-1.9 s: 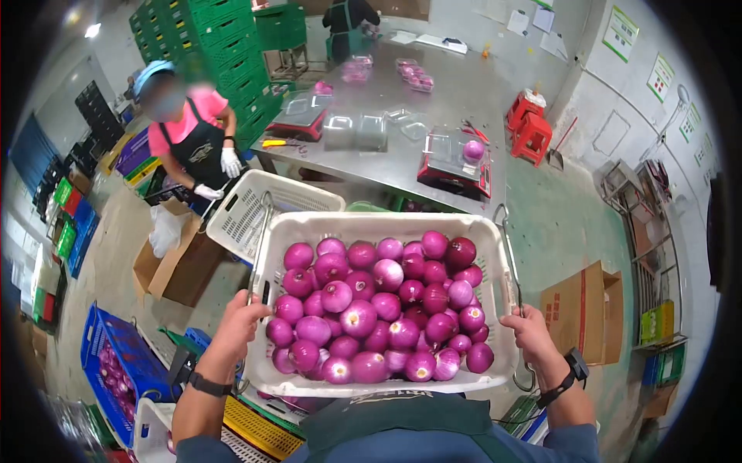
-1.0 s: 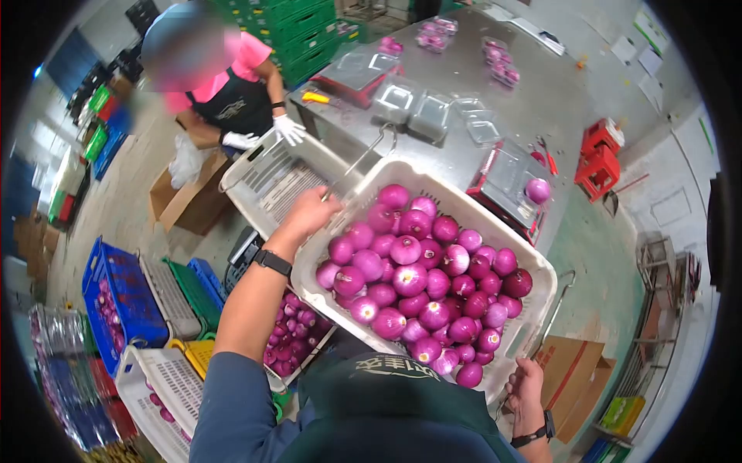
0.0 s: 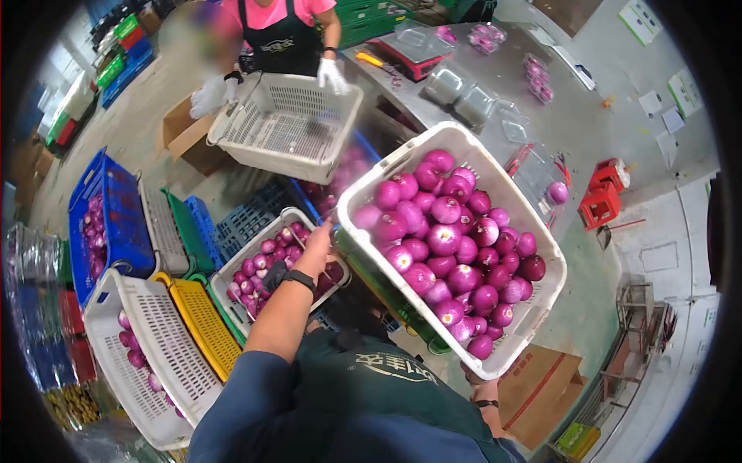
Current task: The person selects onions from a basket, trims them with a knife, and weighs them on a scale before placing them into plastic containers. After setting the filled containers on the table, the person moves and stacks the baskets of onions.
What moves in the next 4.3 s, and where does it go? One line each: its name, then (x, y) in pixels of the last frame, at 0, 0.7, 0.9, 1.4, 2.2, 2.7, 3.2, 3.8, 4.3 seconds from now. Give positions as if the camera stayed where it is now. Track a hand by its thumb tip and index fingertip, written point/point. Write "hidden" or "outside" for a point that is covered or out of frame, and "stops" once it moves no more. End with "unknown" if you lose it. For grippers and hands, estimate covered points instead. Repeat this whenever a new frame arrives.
left hand: (331, 221)/(336, 231) (268, 336)/(268, 341) (266, 330)/(266, 334) (255, 331)/(257, 335) (275, 344)/(275, 346) (280, 336)/(279, 339) (288, 349)/(288, 353) (264, 352)/(264, 355) (250, 340)/(251, 343)
right hand: (501, 353)/(489, 354) (451, 382)/(450, 390) (432, 376)/(433, 383) (408, 344)/(413, 352) (399, 304)/(410, 291) (398, 307)/(412, 291) (398, 311)/(410, 291) (393, 305)/(409, 284) (393, 302)/(405, 282)

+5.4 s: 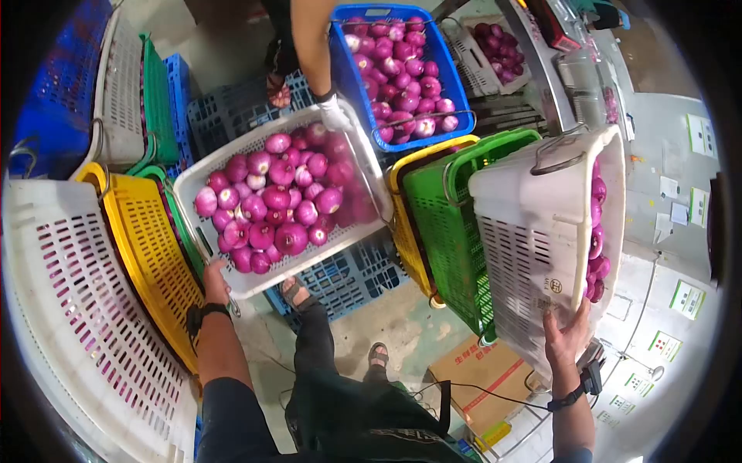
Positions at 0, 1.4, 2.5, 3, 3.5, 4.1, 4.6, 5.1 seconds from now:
white basket of large red onions: (554, 237) (556, 246) (562, 221) (571, 230) (579, 240) (604, 255) (621, 270) (629, 241)
white basket of smaller red onions: (282, 197) (279, 190) (283, 170) (279, 171) (284, 188) (270, 196) (289, 125) (351, 30)
left hand: (222, 258)/(223, 262) (228, 248)/(227, 250) (227, 239)/(223, 245) (237, 264)/(237, 266) (251, 282)/(252, 289) (284, 313)/(290, 325) (305, 282)/(317, 296) (384, 120)/(404, 135)
right hand: (552, 313)/(578, 293) (549, 313)/(581, 288) (561, 278)/(568, 263) (562, 280)/(571, 264) (560, 280)/(571, 265) (568, 284)/(574, 268) (578, 295)/(584, 281) (584, 284)/(590, 276)

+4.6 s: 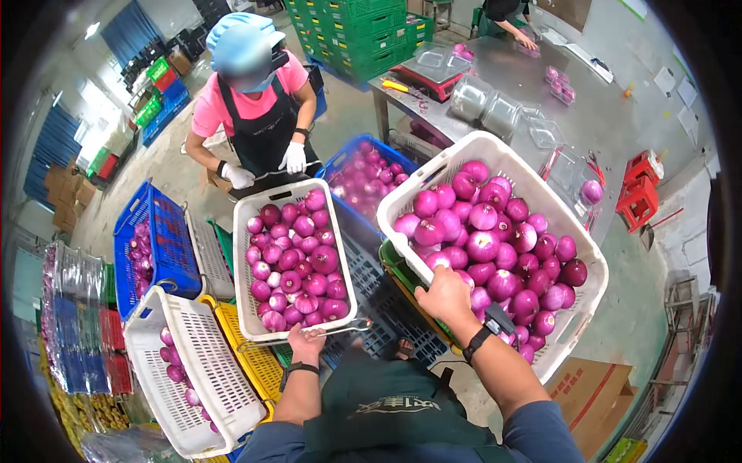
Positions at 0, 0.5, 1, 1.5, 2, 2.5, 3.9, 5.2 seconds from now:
white basket of large red onions: (492, 249) (492, 245) (494, 246) (494, 247) (494, 246) (492, 248) (493, 245) (506, 260)
white basket of smaller red onions: (294, 262) (307, 200) (321, 180) (320, 179) (319, 175) (338, 168) (371, 161) (358, 149)
left hand: (297, 324)/(303, 330) (312, 249)/(315, 253) (339, 204)/(347, 200) (331, 209)/(344, 207) (328, 187)/(333, 194) (352, 187)/(347, 191) (397, 208)/(404, 213) (402, 348)/(401, 344)
right hand: (422, 290)/(440, 278) (425, 281)/(439, 272) (429, 282)/(439, 271) (429, 283)/(440, 272) (429, 283)/(440, 271) (431, 283)/(441, 272) (430, 282)/(443, 274) (425, 424)/(435, 417)

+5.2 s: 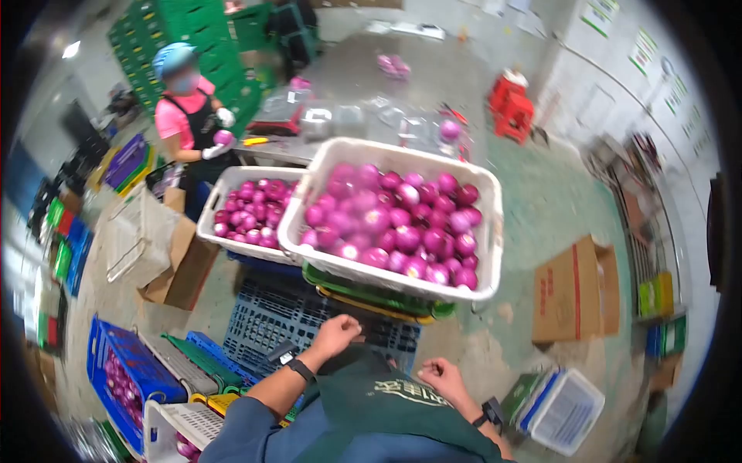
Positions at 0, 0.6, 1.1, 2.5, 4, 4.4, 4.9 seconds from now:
dark purple peeled onion: hidden hidden hidden (410, 262) (464, 103) (444, 116) (440, 123)
left hand: (358, 330)/(356, 329) (461, 293)/(460, 288) (446, 263)/(441, 262) (429, 247)/(415, 246) (462, 117)/(451, 114) (459, 120)/(447, 116) (458, 134)/(445, 139)
right hand: (419, 375)/(424, 366) (458, 374)/(462, 372) (483, 343)/(485, 341) (516, 221)/(514, 220) (475, 94)/(461, 92) (458, 108)/(445, 98) (441, 105)/(433, 103)

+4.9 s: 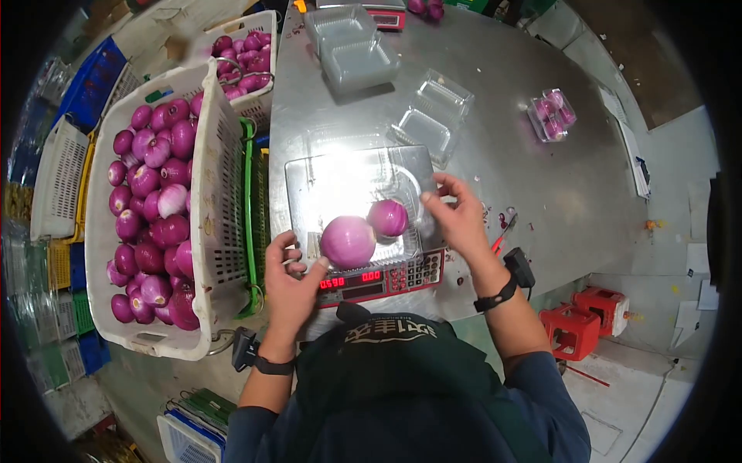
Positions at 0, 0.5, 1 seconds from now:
left hand: (325, 264)/(294, 236) (328, 285)/(326, 274) (329, 272)/(325, 270)
right hand: (422, 201)/(433, 181) (392, 156)/(403, 145) (391, 238)/(392, 217)

